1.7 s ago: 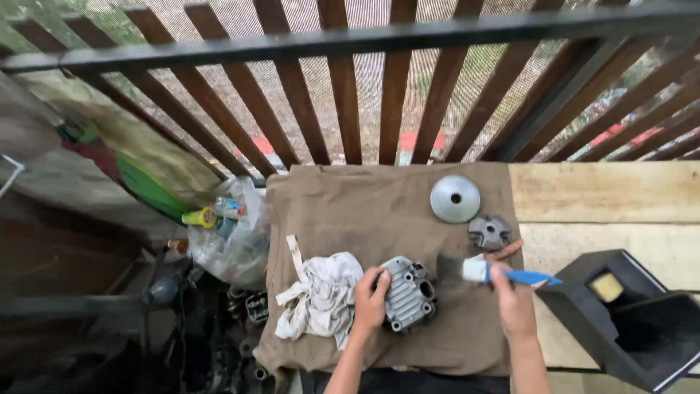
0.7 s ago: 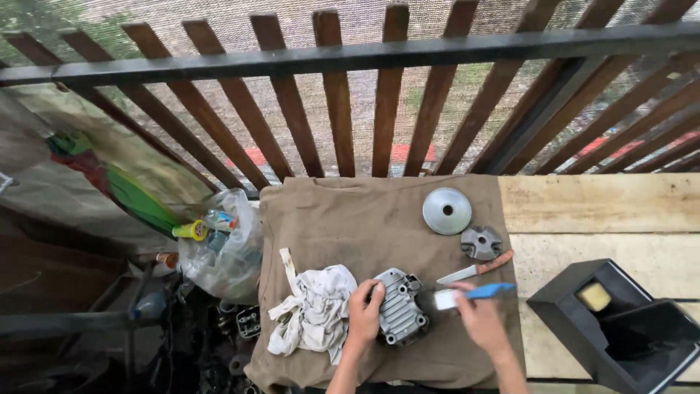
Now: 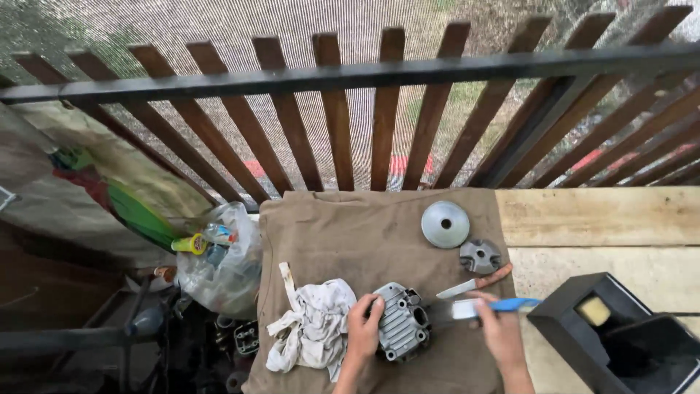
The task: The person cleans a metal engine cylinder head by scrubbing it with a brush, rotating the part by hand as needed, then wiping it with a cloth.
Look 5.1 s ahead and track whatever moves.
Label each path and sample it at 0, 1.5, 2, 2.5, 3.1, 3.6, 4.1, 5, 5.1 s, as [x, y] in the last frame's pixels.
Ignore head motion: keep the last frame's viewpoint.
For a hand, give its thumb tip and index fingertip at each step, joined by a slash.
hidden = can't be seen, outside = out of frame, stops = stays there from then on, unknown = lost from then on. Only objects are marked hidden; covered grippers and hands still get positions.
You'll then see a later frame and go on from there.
blue-handled paintbrush: [481, 308] [461, 316] [463, 307] [466, 300] [452, 310] [443, 303] [436, 300] [425, 279] [417, 292]
left hand: [381, 299]/[381, 299] [380, 301]/[383, 300] [380, 299]/[382, 302] [379, 299]/[378, 304] [378, 298]/[378, 304] [377, 297]/[377, 303] [377, 297]/[377, 303] [359, 286]/[374, 296] [359, 286]/[374, 295]
right hand: [468, 304]/[460, 298] [458, 308]/[450, 304] [471, 300]/[461, 292] [468, 295]/[461, 287] [448, 310]/[440, 301] [444, 301]/[438, 290] [444, 291]/[435, 286] [421, 281]/[419, 270] [414, 290]/[409, 281]

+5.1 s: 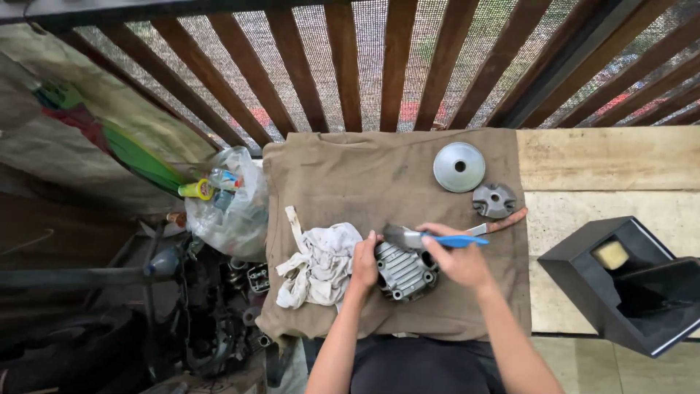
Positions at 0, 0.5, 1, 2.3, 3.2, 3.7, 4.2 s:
blue-handled paintbrush: [431, 240] [424, 240] [432, 258] [413, 272] [432, 265] [445, 269] [492, 284]
finned metal cylinder head: [405, 267] [406, 266] [406, 266] [403, 246] [396, 252] [398, 254] [405, 252]
left hand: [372, 234]/[386, 244] [372, 234]/[383, 250] [373, 235]/[387, 246] [356, 259]/[383, 252] [352, 260]/[380, 256] [355, 252]/[377, 244] [368, 235]/[389, 231]
right hand: [428, 238]/[423, 229] [421, 245]/[415, 234] [450, 249]/[440, 242] [429, 291]/[433, 273] [442, 285]/[442, 272] [450, 301]/[450, 285] [473, 314]/[481, 299]

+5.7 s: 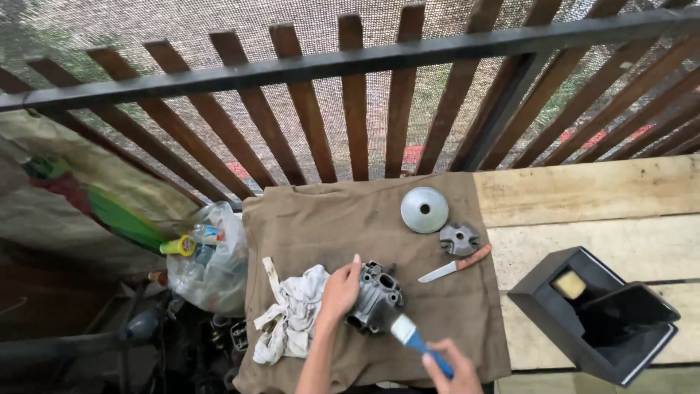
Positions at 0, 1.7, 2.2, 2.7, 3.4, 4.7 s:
blue-handled paintbrush: [412, 338] [417, 336] hidden hidden [416, 320] [422, 312]
finned metal cylinder head: [372, 297] [377, 302] [382, 291] [386, 288] [376, 299] [375, 296]
left hand: [356, 256]/[358, 266] [362, 258]/[365, 272] [368, 253]/[369, 259] [377, 249]/[368, 262] [381, 251]/[370, 266] [380, 252]/[375, 258]
right hand: [426, 361]/[430, 352] [411, 365]/[414, 358] unknown

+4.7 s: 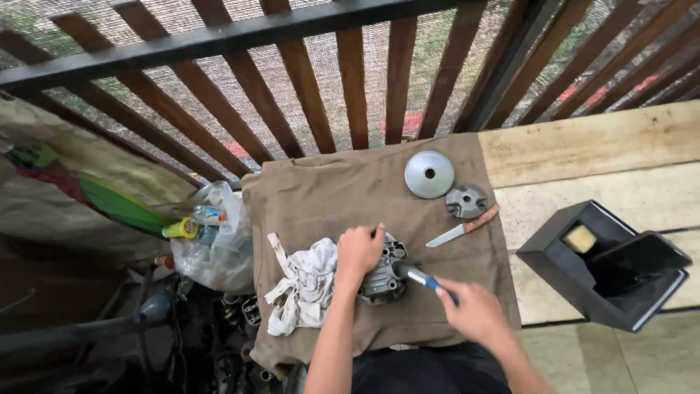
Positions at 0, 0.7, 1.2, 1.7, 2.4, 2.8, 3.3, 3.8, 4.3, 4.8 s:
blue-handled paintbrush: [428, 281] [414, 288] [443, 278] [410, 264] [437, 254] [402, 246] [413, 270] [438, 244] [410, 270] [416, 274]
left hand: [382, 225]/[378, 232] [382, 224]/[375, 233] [378, 226]/[371, 236] [374, 223]/[368, 232] [367, 222]/[363, 232] stops
right hand: [439, 295]/[435, 281] [420, 301]/[412, 306] [451, 286]/[456, 284] [419, 273]/[425, 274] [443, 255]/[446, 253] [414, 248]/[424, 240] [416, 279]/[413, 291] [440, 261]/[444, 254] [423, 289]/[422, 271] [431, 299]/[430, 278]

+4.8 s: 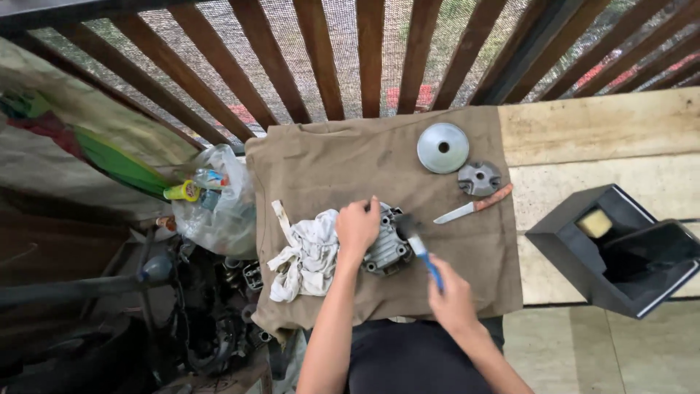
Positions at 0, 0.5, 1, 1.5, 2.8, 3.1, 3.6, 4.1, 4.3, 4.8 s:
blue-handled paintbrush: [422, 254] [443, 249] [442, 277] [437, 282] [440, 292] [443, 301] [460, 313] [464, 337] [484, 281] [478, 242]
finned metal cylinder head: [385, 241] [386, 238] [384, 240] [382, 241] [373, 227] stops
left hand: [376, 199]/[371, 209] [374, 198]/[369, 208] [373, 198]/[367, 210] [372, 198]/[366, 209] [362, 244]/[425, 218] [393, 262]/[410, 251] [466, 340]/[465, 269] [476, 340]/[484, 303] [435, 323]/[419, 203] [302, 214]/[383, 194]
right hand: [436, 280]/[437, 259] [450, 274]/[440, 266] [451, 295]/[450, 284] [450, 299]/[447, 286] [461, 317]/[446, 298] [468, 326]/[451, 305] [479, 332]/[468, 317] [478, 342]/[470, 319] [494, 301]/[494, 279] [508, 256]/[502, 244]

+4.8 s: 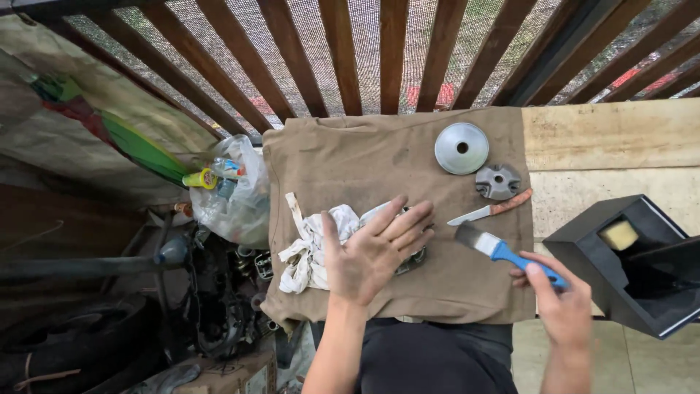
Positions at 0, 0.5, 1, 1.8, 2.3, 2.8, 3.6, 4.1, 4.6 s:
blue-handled paintbrush: [499, 251] [460, 233] [463, 221] [415, 217] [427, 229] [434, 232] [444, 238] [450, 219] [411, 225]
left hand: [320, 213]/[402, 199] [399, 222]/[385, 202] [387, 220]/[373, 204] [351, 263]/[334, 247] [325, 240]/[323, 248] [303, 240]/[326, 239] [276, 248]/[322, 233] [310, 243]/[322, 240] [314, 252]/[314, 242]
right hand: [530, 267]/[524, 255] [452, 235]/[456, 226] [452, 225]/[453, 215] [412, 222]/[409, 206] [425, 229]/[423, 215] [429, 235]/[429, 220] [438, 239]/[439, 224] [440, 225]/[441, 211] [407, 225]/[406, 213]

